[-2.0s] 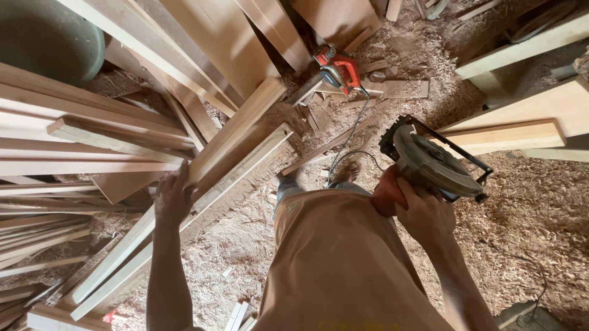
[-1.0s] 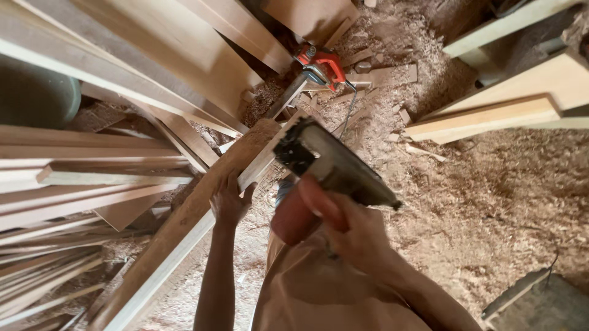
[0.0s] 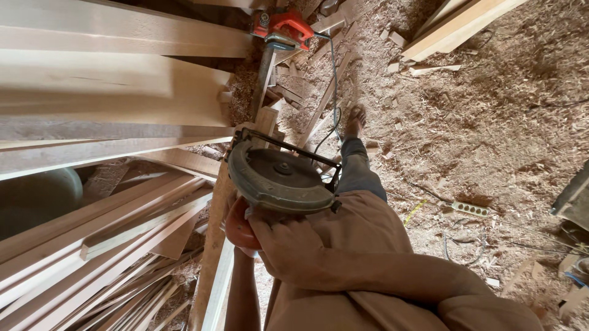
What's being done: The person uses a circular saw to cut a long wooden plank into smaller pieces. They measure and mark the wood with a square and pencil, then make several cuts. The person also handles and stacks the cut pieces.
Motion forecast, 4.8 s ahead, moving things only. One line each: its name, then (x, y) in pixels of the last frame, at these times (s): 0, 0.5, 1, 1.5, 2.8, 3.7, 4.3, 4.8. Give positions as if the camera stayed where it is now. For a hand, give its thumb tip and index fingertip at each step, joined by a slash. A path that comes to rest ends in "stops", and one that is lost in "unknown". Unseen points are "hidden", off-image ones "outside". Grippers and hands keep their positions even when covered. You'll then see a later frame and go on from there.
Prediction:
circular saw: (279, 182) (275, 179) (270, 178) (262, 175) (400, 122) (413, 130) (404, 129) (403, 128)
long pale wooden plank: (230, 248) (228, 248) (227, 247) (225, 249) (222, 217) (61, 204) (61, 165) (34, 164)
left hand: (261, 204)/(246, 196) (259, 201)/(244, 194) (254, 200)/(241, 195) (249, 198)/(237, 195) (213, 210)/(221, 221) (98, 209)/(94, 196) (50, 179)/(67, 172) outside
right hand: (261, 245)/(250, 216) (251, 245)/(244, 213) (246, 245)/(241, 213) (231, 243)/(234, 209) (370, 178)/(367, 144) (389, 179)/(381, 153) (382, 182)/(372, 155) (382, 181)/(371, 157)

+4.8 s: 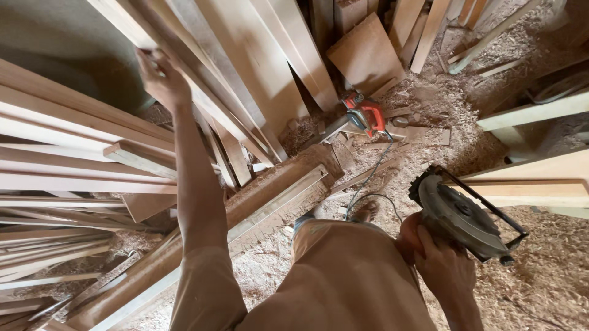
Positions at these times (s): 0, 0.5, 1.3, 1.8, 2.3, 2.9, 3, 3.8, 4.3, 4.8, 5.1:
circular saw: (458, 219) (461, 216) (391, 197) (352, 185) (349, 183) (348, 181) (348, 181) (339, 172) (337, 161) (340, 162) (433, 199)
long pale wooden plank: (170, 64) (203, 97) stops
long notched wooden plank: (235, 234) (235, 234) (249, 220) (243, 220) (231, 228) (234, 228) (236, 227) (229, 231) (228, 231) (227, 230) (238, 223)
left hand: (149, 58)/(145, 52) (250, 183)/(246, 177) (296, 199)/(282, 192) (281, 196)/(280, 189) (292, 201)/(289, 189) (310, 202)/(301, 182) (311, 201)/(301, 181) (302, 193)/(292, 176) (298, 192)/(289, 177) (297, 194)/(289, 181) (310, 191)/(304, 183)
right hand: (416, 252)/(418, 227) (416, 247)/(425, 222) (392, 228)/(396, 206) (333, 220)/(341, 187) (320, 207)/(332, 186) (319, 203)/(330, 181) (318, 203)/(329, 181) (312, 198)/(320, 171) (304, 184)/(317, 161) (322, 201)/(330, 170) (418, 227)/(424, 203)

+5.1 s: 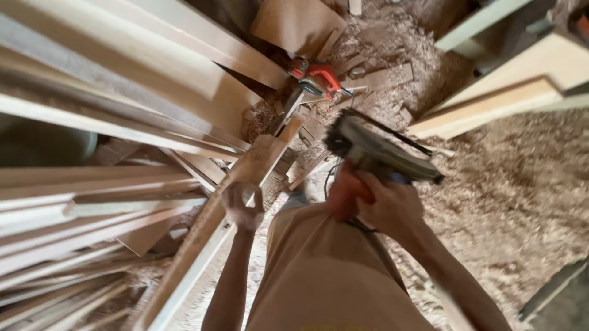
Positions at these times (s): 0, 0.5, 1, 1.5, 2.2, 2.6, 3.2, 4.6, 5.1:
circular saw: (377, 158) (437, 149) (428, 144) (401, 159) (397, 103) (378, 124) stops
long notched wooden plank: (225, 225) (225, 225) (225, 225) (227, 229) (233, 245) (245, 240) (228, 229) (223, 236) (224, 234)
left hand: (260, 188)/(251, 183) (425, 191)/(461, 156) (400, 168)/(409, 134) (254, 201)/(252, 191) (246, 204)/(230, 190) (248, 205)/(229, 190) (251, 191)/(234, 189) (232, 234)/(208, 226) (231, 234)/(214, 229)
right hand: (358, 198)/(357, 173) (412, 209)/(403, 193) (422, 190)/(406, 174) (377, 167)/(379, 166) (365, 117)/(370, 111) (350, 154)/(350, 151) (397, 250)/(397, 251) (261, 265)/(261, 252) (302, 225)/(308, 220)

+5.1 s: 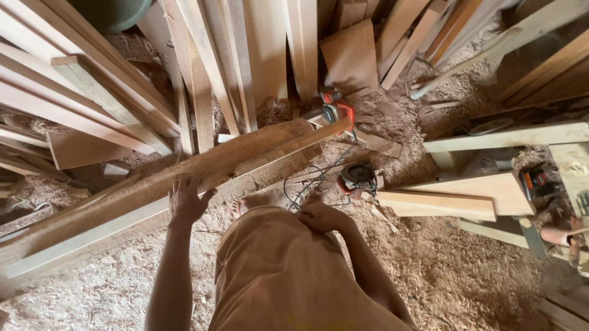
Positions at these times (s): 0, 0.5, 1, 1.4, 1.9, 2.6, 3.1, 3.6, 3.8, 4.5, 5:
long notched wooden plank: (189, 195) (192, 193) (176, 91) (114, 183) outside (102, 324) (81, 312) (70, 305) (72, 307) (81, 308) (82, 307)
left hand: (215, 194)/(199, 180) (221, 186)/(207, 176) (176, 195)/(156, 186) (161, 247)/(142, 242) (172, 311)/(151, 314) outside outside outside outside outside outside/(126, 325)
right hand: (300, 215)/(304, 215) (294, 204)/(298, 204) (281, 195)/(282, 192) (136, 257)/(110, 227) outside outside/(103, 324) (90, 326)/(80, 312) (79, 312)/(74, 301) (78, 314)/(83, 306) (90, 318)/(89, 308) (94, 318)/(94, 310)

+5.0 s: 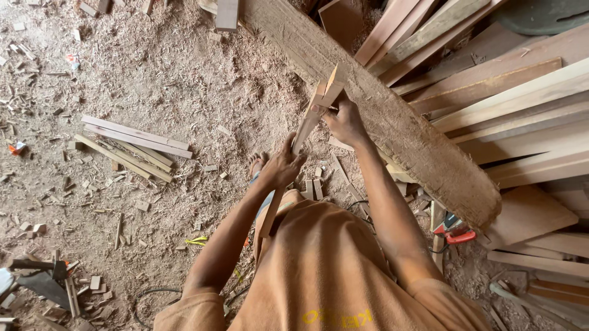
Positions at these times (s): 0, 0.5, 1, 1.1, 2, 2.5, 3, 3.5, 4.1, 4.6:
long notched wooden plank: (322, 97) (316, 111) (318, 110) (318, 109) (320, 114) (326, 117) (326, 116) (324, 118) (321, 121) (319, 121)
short flat wooden board: (287, 170) (293, 179) (296, 170) (297, 169) (289, 176) (275, 180) (273, 181) (271, 180) (263, 156) (231, 84)
left hand: (305, 154)/(292, 135) (310, 154)/(297, 132) (311, 150)/(302, 130) (310, 149)/(301, 129) (304, 155)/(296, 132) (285, 155)/(281, 157) (279, 150)/(278, 149) (277, 149)/(286, 159) (264, 122)/(279, 132) (205, 65)/(203, 57)
right hand: (315, 110)/(317, 106) (316, 116)/(317, 113) (318, 111)/(320, 114) (319, 112)/(320, 113) (317, 123)/(319, 122) (319, 126)/(322, 123) (319, 131)/(318, 126) (316, 130)/(317, 129) (314, 133)/(314, 125) (310, 134)/(311, 128)

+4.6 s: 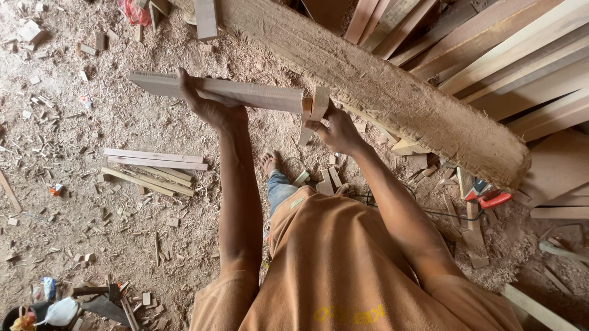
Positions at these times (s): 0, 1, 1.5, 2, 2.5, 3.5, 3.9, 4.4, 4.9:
long notched wooden plank: (313, 110) (314, 101) (309, 103) (308, 104) (310, 100) (315, 98) (314, 96) (309, 109) (313, 107)
short flat wooden board: (219, 92) (239, 112) (242, 113) (247, 108) (247, 104) (250, 106) (246, 105) (211, 90) (230, 87)
left hand: (187, 79)/(187, 72) (215, 101)/(215, 98) (219, 104)/(214, 101) (225, 100)/(221, 99) (286, 105)/(262, 107) (297, 111)/(265, 111) (297, 111)/(260, 109) (274, 96)/(233, 97) (292, 92)/(252, 91)
right hand: (306, 125)/(307, 118) (315, 118)/(311, 95) (306, 134)/(305, 118) (308, 129)/(312, 118) (307, 125)/(305, 110) (309, 124)/(307, 105) (308, 126)/(308, 106) (310, 121)/(312, 113) (317, 113)/(320, 107)

